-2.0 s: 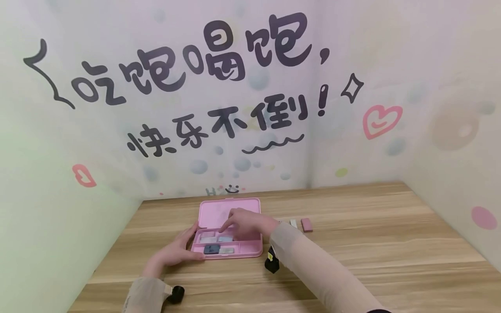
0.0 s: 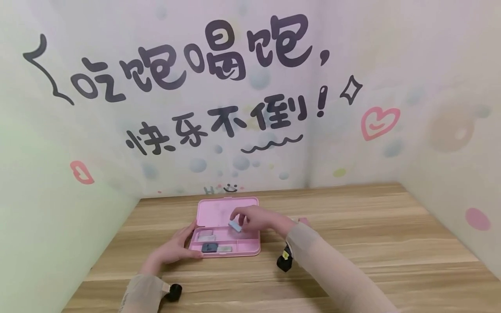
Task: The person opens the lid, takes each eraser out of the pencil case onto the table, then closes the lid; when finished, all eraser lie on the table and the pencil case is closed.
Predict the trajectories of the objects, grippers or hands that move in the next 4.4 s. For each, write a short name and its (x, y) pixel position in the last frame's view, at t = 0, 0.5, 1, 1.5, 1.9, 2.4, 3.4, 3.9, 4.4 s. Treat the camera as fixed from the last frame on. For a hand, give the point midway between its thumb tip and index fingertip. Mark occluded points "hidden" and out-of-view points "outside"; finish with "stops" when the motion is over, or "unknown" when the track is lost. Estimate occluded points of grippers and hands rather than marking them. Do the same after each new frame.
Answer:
light blue eraser: (235, 226) (246, 225) (261, 223) (283, 219) (301, 216) (312, 215) (316, 221) stops
right hand: (236, 224) (247, 225) (261, 223) (283, 219) (301, 217) (313, 216) (316, 220) stops

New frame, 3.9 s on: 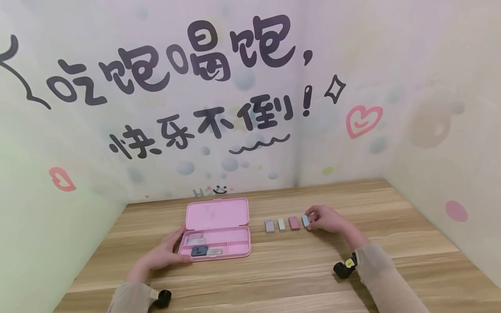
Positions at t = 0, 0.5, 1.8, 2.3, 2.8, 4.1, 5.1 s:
right hand: (305, 221) (306, 221) (246, 224) (213, 229) (201, 231) (193, 233) (194, 231)

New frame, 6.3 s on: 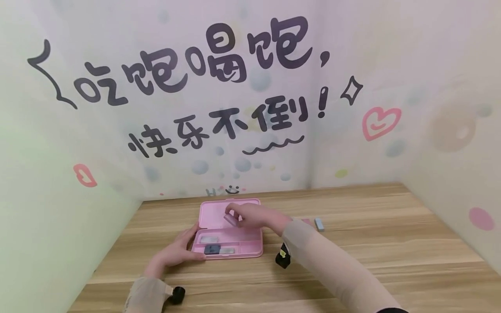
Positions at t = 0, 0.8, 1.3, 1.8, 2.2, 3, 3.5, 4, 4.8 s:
pale pink eraser: (231, 220) (249, 214) (259, 215) (274, 224) (280, 232) (285, 244) (285, 247) stops
right hand: (231, 219) (248, 215) (259, 217) (273, 226) (280, 234) (285, 245) (285, 248) (285, 250) (268, 237)

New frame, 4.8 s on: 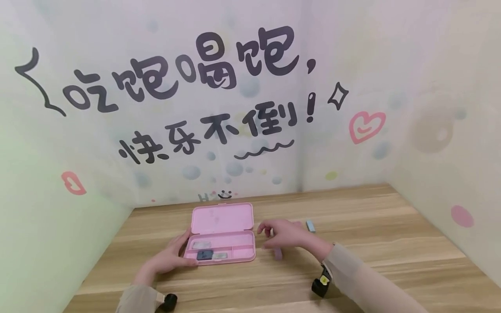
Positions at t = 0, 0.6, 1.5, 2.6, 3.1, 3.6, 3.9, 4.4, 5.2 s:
white eraser: (202, 245) (202, 245) (202, 245) (201, 244) (202, 243) (208, 230) (211, 230) (217, 229) (235, 226)
right hand: (260, 240) (226, 231) (206, 238) (199, 241) (202, 241) (209, 228) (212, 229) (218, 230) (236, 226)

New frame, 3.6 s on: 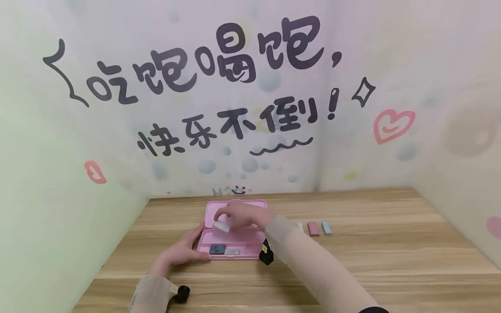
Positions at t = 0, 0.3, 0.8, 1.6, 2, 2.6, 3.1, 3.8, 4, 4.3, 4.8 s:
white eraser: (222, 226) (225, 226) (231, 226) (249, 224) (263, 225) (277, 234) (287, 237) (298, 245) (301, 246) (303, 248) (305, 250)
right hand: (222, 224) (226, 225) (232, 227) (249, 224) (264, 225) (277, 234) (287, 239) (298, 245) (301, 245) stops

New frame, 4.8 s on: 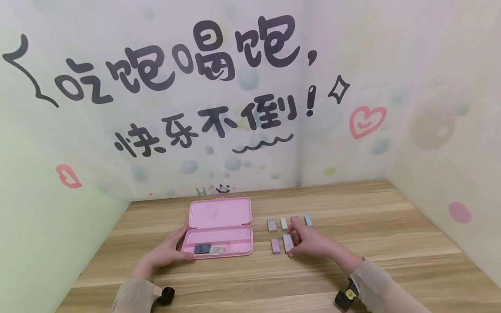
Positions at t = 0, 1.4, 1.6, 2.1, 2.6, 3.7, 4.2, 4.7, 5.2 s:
gray-white printed eraser: (218, 250) (218, 250) (218, 250) (218, 250) (216, 250) (215, 249) (215, 240) (224, 229) (234, 228)
right hand: (287, 242) (227, 240) (220, 245) (218, 247) (218, 249) (215, 250) (214, 240) (223, 231) (232, 230)

